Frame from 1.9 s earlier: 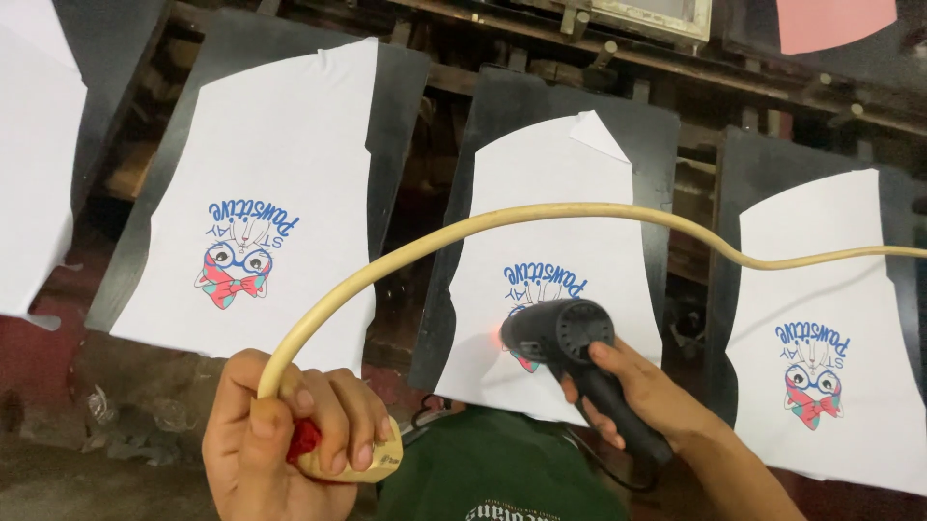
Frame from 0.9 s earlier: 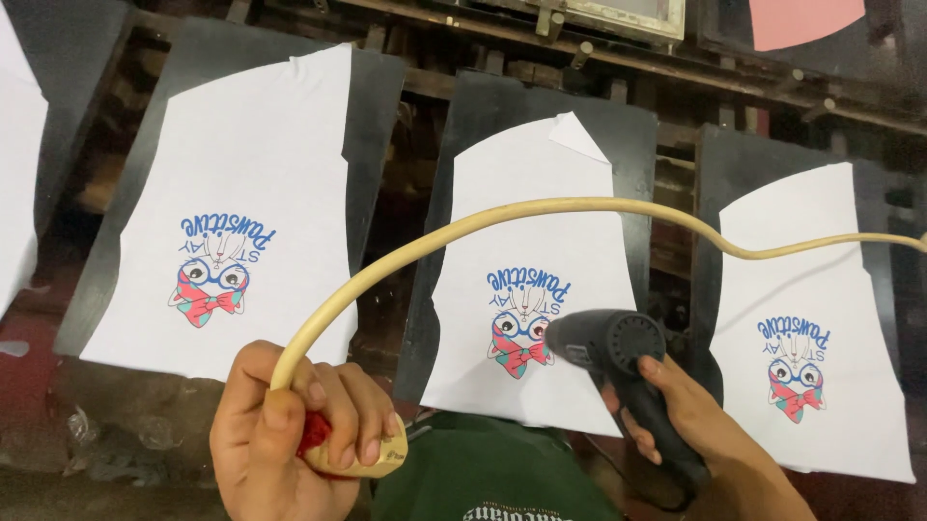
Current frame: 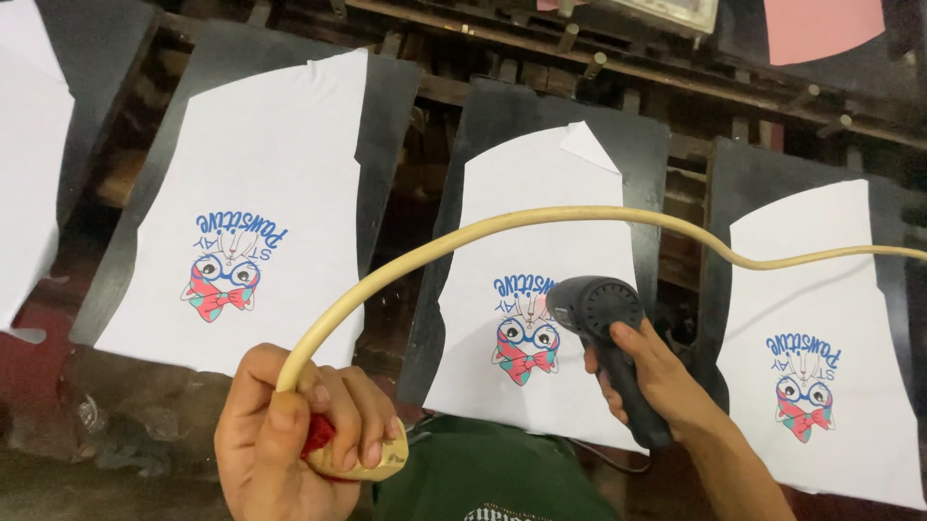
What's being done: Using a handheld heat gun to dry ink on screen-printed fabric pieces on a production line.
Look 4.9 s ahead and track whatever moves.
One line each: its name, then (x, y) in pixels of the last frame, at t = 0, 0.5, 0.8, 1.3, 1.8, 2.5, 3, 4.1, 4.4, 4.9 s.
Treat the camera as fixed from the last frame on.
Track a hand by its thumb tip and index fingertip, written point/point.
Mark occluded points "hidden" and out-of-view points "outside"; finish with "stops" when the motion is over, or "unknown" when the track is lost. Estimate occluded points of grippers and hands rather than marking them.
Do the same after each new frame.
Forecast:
black heat gun: (605, 318) (587, 321) (598, 306) (603, 297) (586, 321) (555, 345) (309, 292) (228, 276) (235, 271) (205, 243)
yellow extension cord with socket: (355, 450) (332, 474) (338, 487) outside outside outside outside outside outside outside
left hand: (286, 394)/(316, 407) (257, 422)/(295, 430) (265, 434)/(297, 441) (329, 475)/(360, 475) outside outside outside outside outside outside
right hand: (611, 324)/(600, 342) (613, 313)/(584, 373) (612, 303)/(586, 356) (626, 289)/(601, 344) (609, 317)/(592, 366) (599, 372)/(537, 401) (325, 285)/(299, 340) (228, 272)/(237, 295) (239, 271)/(239, 290) (223, 241)/(186, 295)

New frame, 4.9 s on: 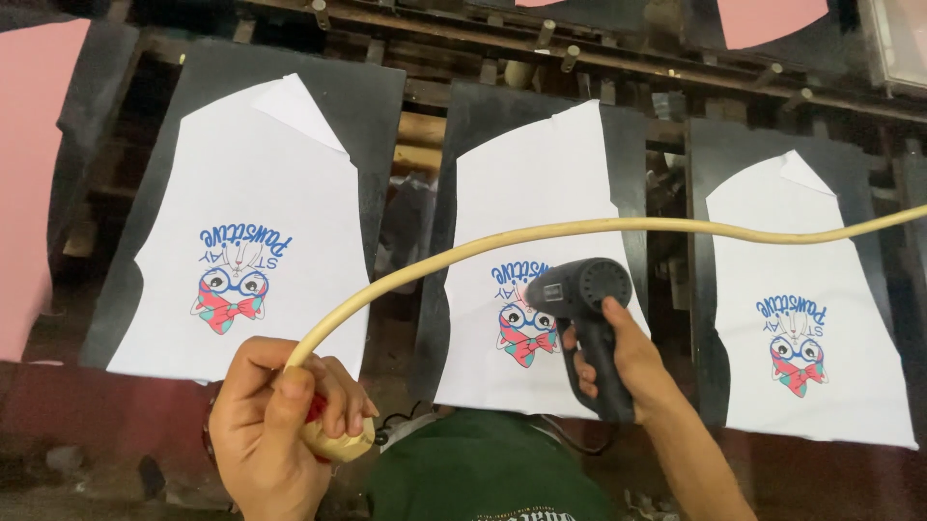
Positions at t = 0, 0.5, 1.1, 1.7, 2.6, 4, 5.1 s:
black heat gun: (585, 300) (595, 320) (596, 280) (595, 303) (577, 352) (606, 390) (590, 320)
yellow extension cord with socket: (339, 434) (334, 412) (344, 386) (339, 384) (360, 388) (408, 373) (367, 362)
left hand: (292, 371)/(314, 380) (301, 351)/(319, 362) (320, 321)/(336, 337) (319, 324)/(336, 340) (345, 328)/(357, 339) (406, 312)/(411, 324) (358, 299)/(368, 310)
right hand: (609, 297)/(572, 349) (624, 314)/(584, 369) (616, 280)/(586, 311) (611, 304)/(580, 350) (599, 346)/(570, 400) (633, 390)/(597, 440) (615, 317)/(579, 354)

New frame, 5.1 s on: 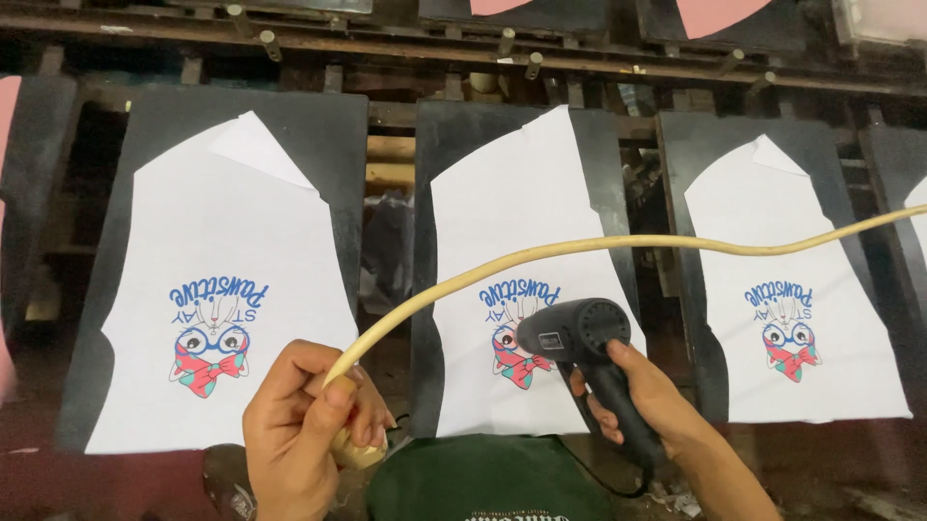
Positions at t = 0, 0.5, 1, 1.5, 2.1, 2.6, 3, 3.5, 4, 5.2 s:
black heat gun: (584, 339) (562, 348) (602, 362) (464, 405) (236, 390) (238, 372) (208, 367) (221, 378) (200, 413) (110, 379)
yellow extension cord with socket: (356, 446) (341, 488) outside outside outside outside outside outside outside outside
left hand: (339, 381)/(352, 385) (322, 419)/(336, 421) (358, 497)/(367, 508) outside outside outside outside outside outside outside
right hand: (609, 334)/(576, 374) (580, 343)/(564, 384) (625, 370)/(611, 395) (491, 430)/(468, 401) (254, 388)/(230, 453) (233, 381)/(245, 399) (211, 369)/(212, 409) (217, 386)/(230, 393) (201, 414)/(206, 445) (99, 381)/(122, 404)

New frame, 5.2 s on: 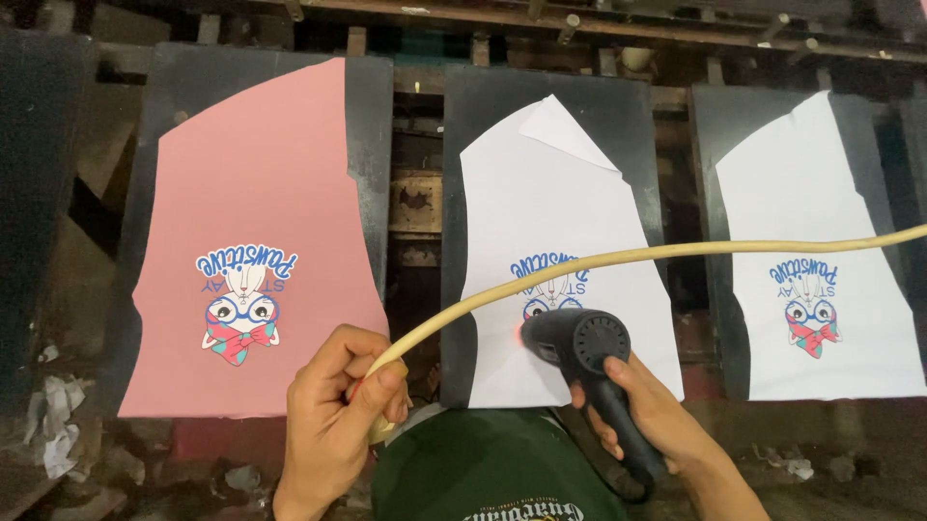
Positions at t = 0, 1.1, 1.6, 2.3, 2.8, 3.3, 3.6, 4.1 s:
black heat gun: (584, 350) (623, 341) (602, 323) (605, 283) (615, 317) (631, 273) (634, 283) (634, 326)
yellow extension cord with socket: (378, 426) (396, 389) (392, 380) (396, 361) (394, 352) (397, 349) (393, 350) (398, 361)
left hand: (394, 367)/(391, 377) (412, 336)/(406, 346) (407, 328)/(403, 336) (415, 311)/(411, 320) (415, 303)/(410, 313) (416, 301)/(412, 311) (411, 304)/(407, 313) (421, 310)/(415, 319)
right hand: (603, 352)/(582, 372) (637, 350)/(623, 359) (618, 328)/(603, 347) (616, 287)/(600, 296) (642, 315)/(603, 365) (641, 277)/(618, 299) (651, 288)/(608, 336) (663, 326)/(624, 364)

